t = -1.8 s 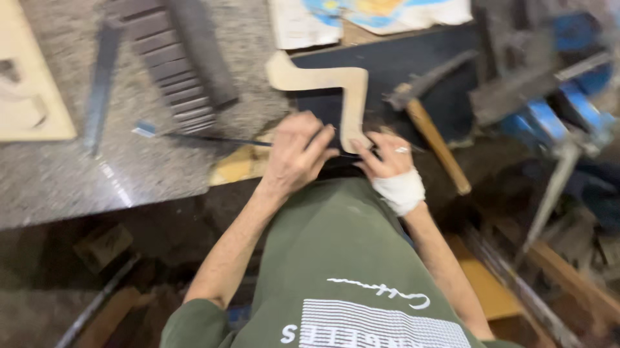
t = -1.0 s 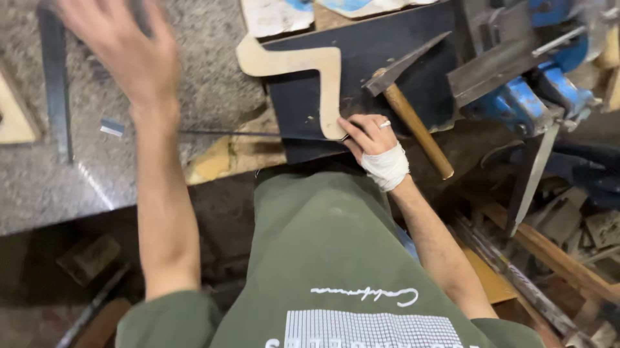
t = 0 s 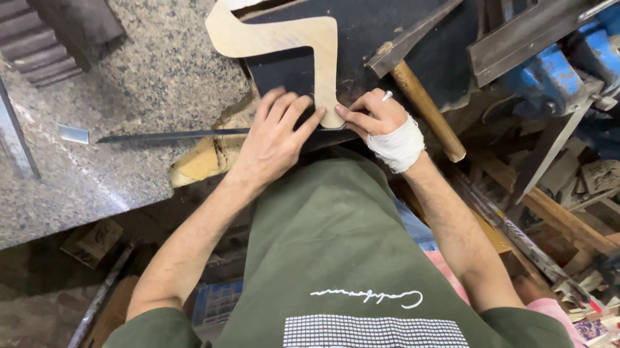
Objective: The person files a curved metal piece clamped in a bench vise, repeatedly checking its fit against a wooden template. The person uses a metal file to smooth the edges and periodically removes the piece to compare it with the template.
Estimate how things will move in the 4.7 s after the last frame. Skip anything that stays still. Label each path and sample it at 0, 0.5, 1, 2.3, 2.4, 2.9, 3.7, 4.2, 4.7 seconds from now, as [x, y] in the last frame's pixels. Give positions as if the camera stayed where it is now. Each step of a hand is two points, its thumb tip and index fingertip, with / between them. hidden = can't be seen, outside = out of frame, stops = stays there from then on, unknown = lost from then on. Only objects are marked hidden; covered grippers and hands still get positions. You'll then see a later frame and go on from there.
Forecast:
long bent steel strip: [218, 132] [213, 132] hidden outside outside outside outside [200, 136] [219, 113]
zigzag wooden template: [318, 33] [313, 27] [289, 44] [289, 44] [289, 44] [289, 44] [289, 44] [289, 44] [309, 51]
long flat steel lever handle: [550, 150] [550, 150] [550, 150] [496, 169] [497, 166] [499, 166] [517, 164] [525, 157] [525, 157]
left hand: [299, 135]/[320, 108] [289, 140]/[319, 121] [391, 43]/[428, 12] outside outside outside outside [282, 153]/[304, 145] [297, 137]/[312, 109]
right hand: [344, 122]/[338, 111] [343, 120]/[332, 103] [500, 182]/[552, 170] [499, 212]/[514, 212] [496, 215]/[505, 218] [503, 213]/[514, 216] [498, 194]/[535, 184] [347, 162]/[359, 117] [338, 137]/[334, 112]

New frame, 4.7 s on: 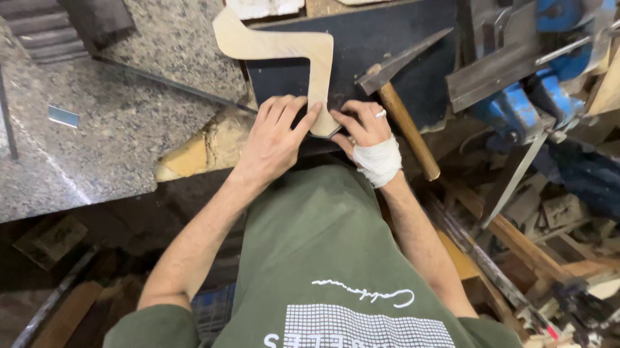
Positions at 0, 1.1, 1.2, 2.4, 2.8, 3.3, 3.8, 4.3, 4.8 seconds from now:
long bent steel strip: [213, 99] [220, 95] [219, 95] [374, 25] [366, 7] [370, 2] outside outside outside
long flat steel lever handle: [515, 179] [515, 179] [515, 179] [475, 193] [471, 204] [461, 194] [459, 197] [459, 199] [456, 202]
left hand: [294, 134]/[313, 105] [290, 133]/[309, 117] [287, 135]/[311, 124] [454, 10]/[490, 2] outside outside outside outside outside
right hand: [336, 140]/[335, 113] [337, 135]/[323, 109] [337, 134]/[324, 109] [468, 222]/[478, 228] [485, 248]/[492, 255] [474, 236]/[479, 243] [475, 240]/[480, 245] stops

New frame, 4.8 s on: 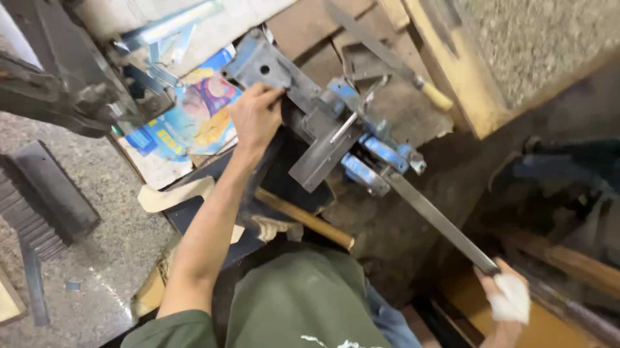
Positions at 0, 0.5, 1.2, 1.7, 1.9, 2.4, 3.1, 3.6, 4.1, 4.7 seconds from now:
long bent steel strip: [280, 93] [284, 87] [203, 141] [148, 178] [140, 191] [146, 218] [172, 257] [174, 271] [190, 250] [181, 246]
zigzag wooden template: [205, 186] [205, 186] [205, 186] [205, 186] [207, 186] [211, 223] [183, 272] [189, 287] [207, 262] [256, 210]
left hand: [287, 88]/[290, 77] [290, 81]/[290, 73] [207, 251]/[214, 241] [189, 239]/[194, 228] [166, 254]/[173, 239] [147, 286]/[165, 260] [166, 311]/[185, 287] [170, 328]/[180, 300] [172, 294]/[185, 277] [187, 326]/[186, 306]
right hand: [477, 259]/[487, 256] [483, 261]/[493, 261] [250, 245]/[233, 240] [211, 241]/[201, 227] [242, 203]/[202, 200] [218, 239]/[180, 240] [199, 292]/[159, 292] [207, 302]/[165, 302] [218, 280]/[183, 274] [249, 237]/[227, 227]

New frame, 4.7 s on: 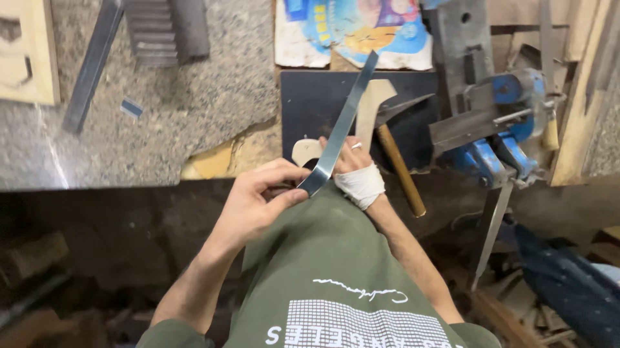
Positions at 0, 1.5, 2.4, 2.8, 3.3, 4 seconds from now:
long bent steel strip: [344, 121] hidden [466, 34] outside [511, 20] [520, 127]
zigzag wooden template: [362, 137] [336, 149] [336, 149] [336, 149] [339, 133] [515, 207]
long flat steel lever handle: [492, 232] [456, 238] [467, 231] [515, 224] [575, 275] [575, 275]
left hand: [304, 197]/[312, 178] [422, 54]/[438, 46] [411, 51]/[430, 47] [455, 27]/[477, 18] [375, 71]/[387, 59] [386, 143]/[413, 133]
right hand: [331, 160]/[323, 139] [465, 279]/[474, 283] [463, 277]/[470, 282] [487, 246]/[509, 238] [307, 147]/[297, 129] [461, 198]/[489, 173]

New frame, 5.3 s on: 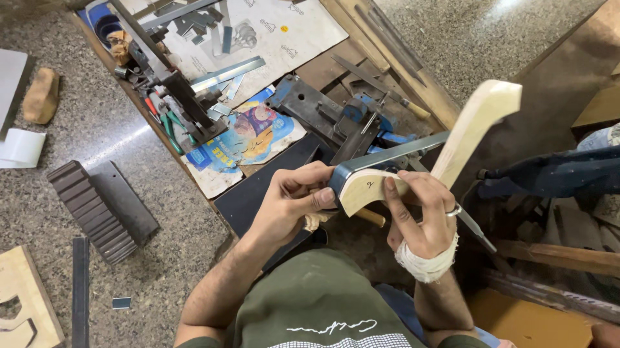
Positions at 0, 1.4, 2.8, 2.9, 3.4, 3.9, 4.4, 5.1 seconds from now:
long bent steel strip: [397, 152] [388, 148] [291, 77] [296, 76] [302, 82] [305, 88] [305, 87] [319, 92]
zigzag wooden template: [438, 182] [416, 179] [282, 216] stops
long flat steel lever handle: [472, 225] [472, 225] [472, 225] [427, 173] [437, 202] [431, 205] [437, 214] [439, 198]
left hand: [333, 194]/[347, 174] [310, 189]/[325, 172] [299, 146]/[298, 130] [302, 138]/[301, 125] [299, 121]/[305, 110] [298, 123]/[306, 111] [301, 123]/[308, 112] [305, 136]/[299, 118]
right hand: [395, 206]/[386, 175] [372, 195]/[359, 171] [392, 204]/[398, 196] [428, 217]/[445, 200] [474, 245]/[488, 249] [465, 237]/[476, 237] [469, 243]/[482, 238] [381, 195]/[384, 180]

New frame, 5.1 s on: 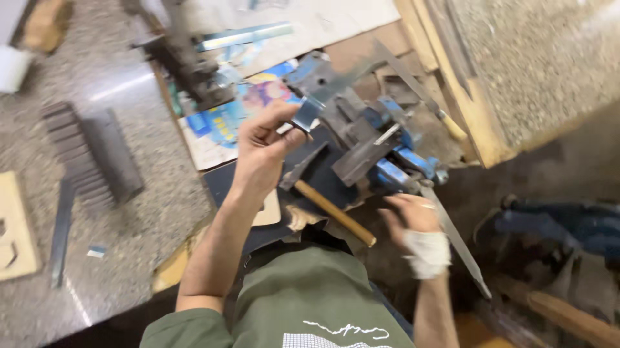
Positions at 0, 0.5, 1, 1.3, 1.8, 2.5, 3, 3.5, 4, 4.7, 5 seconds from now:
long bent steel strip: [334, 87] [229, 150] [228, 172] [245, 182] [247, 186] [255, 201] [255, 208] [255, 197] [211, 157] [415, 185] [456, 203]
zigzag wooden template: [270, 212] [279, 196] [289, 201] [278, 194] [294, 202] [300, 217] [309, 221] [309, 216] [274, 212] stops
wooden-handled hammer: [323, 203] [323, 203] [323, 203] [323, 203] [323, 203] [323, 203] [323, 203] [323, 203] [323, 203] [416, 267] [442, 297]
left hand: [305, 135]/[304, 112] [209, 183]/[211, 165] [196, 209]/[206, 199] [194, 223]/[208, 206] [202, 238]/[216, 217] [204, 266]/[222, 243] [208, 262]/[226, 241] [206, 258]/[219, 241] [212, 237]/[211, 222] [373, 250]/[380, 239] [420, 247]/[424, 238]
right hand: [381, 214]/[388, 200] [255, 221]/[246, 206] [262, 223]/[245, 206] [249, 225]/[224, 205] [262, 230]/[233, 213] [262, 242]/[233, 230] [271, 245]/[244, 227] [272, 248]/[246, 230] [274, 213]/[272, 196] [395, 273]/[402, 270] [417, 298]/[423, 300]

